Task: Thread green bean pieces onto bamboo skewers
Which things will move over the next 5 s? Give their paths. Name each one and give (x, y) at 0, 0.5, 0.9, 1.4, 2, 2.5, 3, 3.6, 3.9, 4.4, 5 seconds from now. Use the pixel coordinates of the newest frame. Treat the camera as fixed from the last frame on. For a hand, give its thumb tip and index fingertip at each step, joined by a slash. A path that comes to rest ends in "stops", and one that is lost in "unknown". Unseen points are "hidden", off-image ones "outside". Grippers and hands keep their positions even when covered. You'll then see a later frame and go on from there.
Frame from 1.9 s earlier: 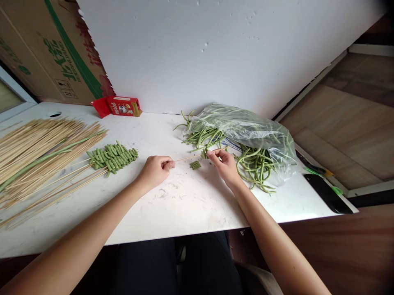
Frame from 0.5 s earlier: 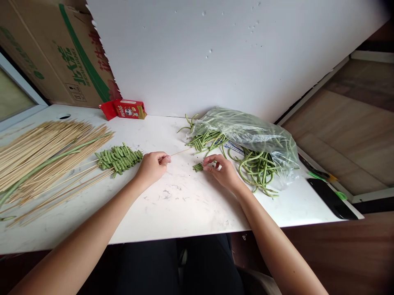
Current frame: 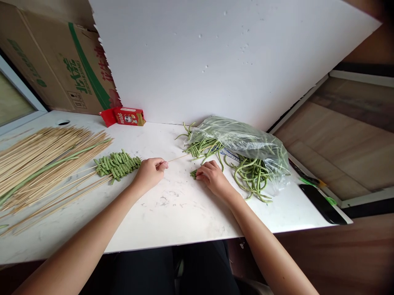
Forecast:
bamboo skewer with bean pieces: (180, 157) (180, 157) (183, 158) (187, 162) stops
cut green bean piece: (197, 174) (206, 168) (218, 158) stops
left hand: (166, 164)/(167, 169) (166, 163)/(166, 168) (167, 165)/(167, 170) (168, 167)/(167, 172) (167, 168)/(167, 172) (167, 168)/(167, 172) (167, 168)/(167, 173) stops
right hand: (199, 175)/(196, 177) (207, 166)/(206, 166) (221, 156)/(218, 157) (223, 155)/(218, 159) (222, 156)/(219, 158) (222, 156)/(219, 158) (222, 156)/(220, 159) (221, 157)/(219, 159) (219, 157)/(218, 160) (218, 158)/(216, 161) (221, 157)/(218, 160)

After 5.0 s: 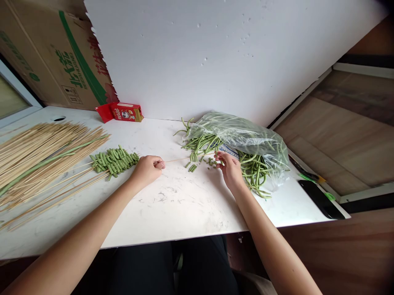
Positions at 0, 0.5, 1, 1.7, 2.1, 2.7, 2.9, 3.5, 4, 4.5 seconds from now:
bamboo skewer with bean pieces: (186, 158) (186, 160) (185, 161) (188, 161) (187, 160) (188, 162) (188, 162) (187, 158) (182, 153) (180, 152)
cut green bean piece: (217, 152) (217, 153) (215, 154) (216, 154) (216, 155) (207, 158) (206, 158) (205, 154) (199, 146) (198, 146)
left hand: (162, 165)/(163, 169) (162, 167)/(164, 171) (162, 168)/(164, 171) (164, 171)/(169, 173) (164, 171)/(168, 174) (169, 170)/(170, 174) (170, 170)/(171, 175) (170, 167)/(170, 171) (165, 162)/(166, 166) (164, 161)/(165, 166)
right hand: (220, 152)/(217, 155) (216, 153)/(216, 157) (215, 153)/(213, 157) (216, 153)/(214, 157) (216, 153)/(214, 156) (209, 155)/(207, 160) (208, 156)/(207, 161) (215, 152)/(208, 157) (198, 167)/(191, 167) (198, 167)/(192, 168)

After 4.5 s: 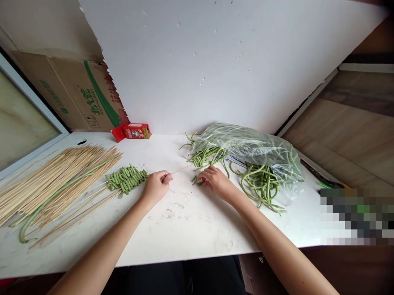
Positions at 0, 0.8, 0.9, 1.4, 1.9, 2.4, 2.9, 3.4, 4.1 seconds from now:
cut green bean piece: (199, 180) (221, 159) stops
right hand: (204, 180)/(198, 182) (222, 159)/(220, 158) stops

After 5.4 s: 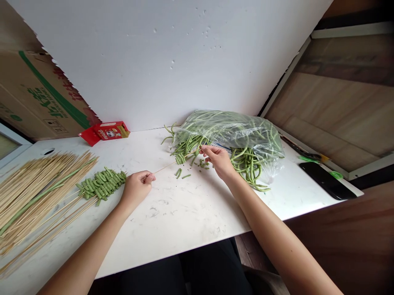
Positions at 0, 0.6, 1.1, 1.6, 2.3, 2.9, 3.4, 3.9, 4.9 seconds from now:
cut green bean piece: (183, 158) (184, 159) (184, 159) (185, 159) (184, 159) (187, 158) (182, 151) (180, 150) (185, 157)
cut green bean piece: (201, 149) (199, 151) (200, 151) (200, 152) (196, 153) (188, 158) (184, 149) (183, 149) (187, 155)
cut green bean piece: (186, 176) (186, 176) (186, 176) (186, 176) (186, 176) (186, 176) (185, 177) (194, 154) (201, 148)
right hand: (201, 147)/(200, 151) (200, 148)/(199, 153) (201, 147)/(200, 152) (200, 147)/(199, 153) (197, 149)/(196, 154) (187, 156)/(188, 161) (183, 177)/(186, 175) (193, 154)/(194, 154) (201, 146)/(200, 148)

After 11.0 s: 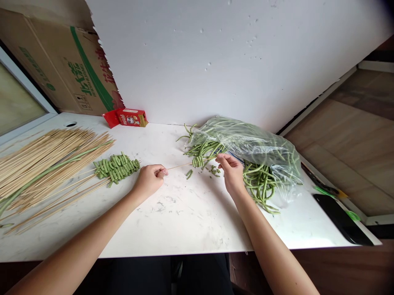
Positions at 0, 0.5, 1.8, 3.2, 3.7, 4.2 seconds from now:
cut green bean piece: (217, 157) (216, 157) (205, 160) stops
right hand: (218, 155)/(217, 157) (216, 156)/(215, 158) (206, 159)/(205, 160) (207, 160)/(209, 160) (209, 161)/(208, 159) (208, 159)/(209, 155)

